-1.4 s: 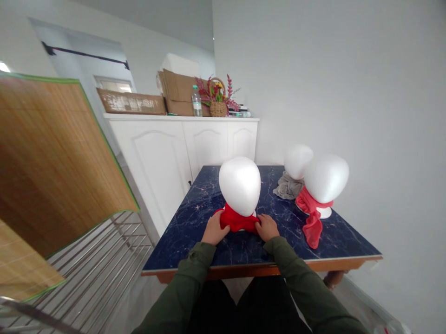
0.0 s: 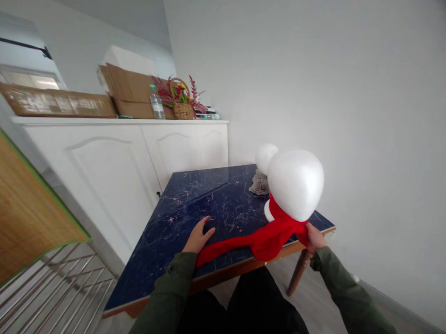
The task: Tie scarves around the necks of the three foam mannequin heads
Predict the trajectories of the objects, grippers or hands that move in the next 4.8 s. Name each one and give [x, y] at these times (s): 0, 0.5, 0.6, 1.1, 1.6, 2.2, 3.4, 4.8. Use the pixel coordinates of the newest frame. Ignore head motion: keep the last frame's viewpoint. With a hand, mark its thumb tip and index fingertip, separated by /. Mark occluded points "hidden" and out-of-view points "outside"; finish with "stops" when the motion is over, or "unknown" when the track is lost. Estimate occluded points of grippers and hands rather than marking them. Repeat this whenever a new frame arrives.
white foam mannequin head with red scarf: [293, 193] [319, 200] stops
left hand: [212, 228]/[209, 217] [213, 227]/[211, 220] [213, 227]/[211, 220] [213, 227]/[212, 221] [214, 221]/[214, 218] [224, 208]/[227, 209] stops
right hand: [301, 222]/[300, 226] [327, 229]/[324, 232] unknown

